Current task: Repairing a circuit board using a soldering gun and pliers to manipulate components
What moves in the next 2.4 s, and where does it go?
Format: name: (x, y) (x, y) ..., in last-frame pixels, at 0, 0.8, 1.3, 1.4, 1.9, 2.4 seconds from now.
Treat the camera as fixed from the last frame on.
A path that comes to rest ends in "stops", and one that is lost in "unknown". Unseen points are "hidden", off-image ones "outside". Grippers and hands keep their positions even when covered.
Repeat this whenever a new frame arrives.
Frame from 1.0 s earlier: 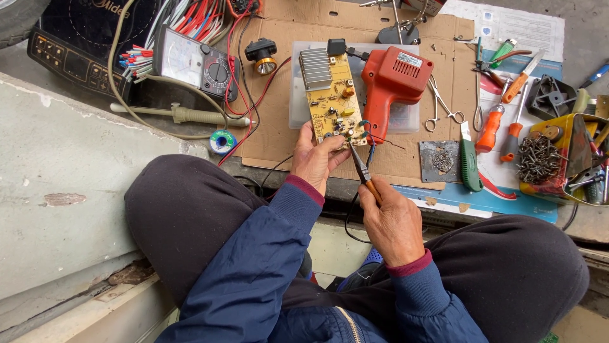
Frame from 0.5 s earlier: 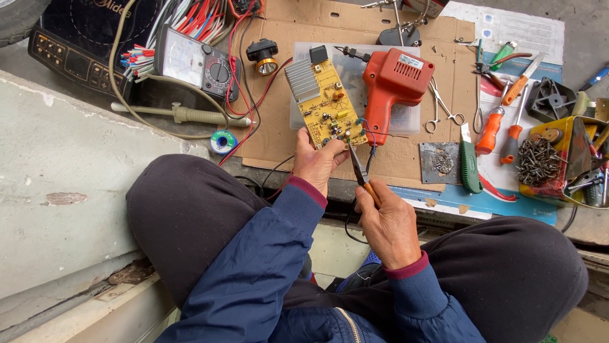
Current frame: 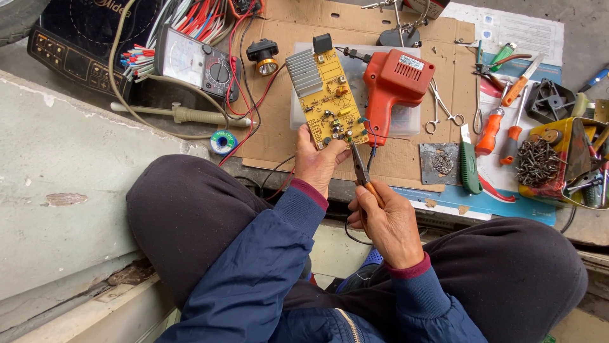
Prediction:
yellow circuit board with heatsink: (326, 94) (330, 100) (331, 102) (332, 101) (337, 99) (340, 104)

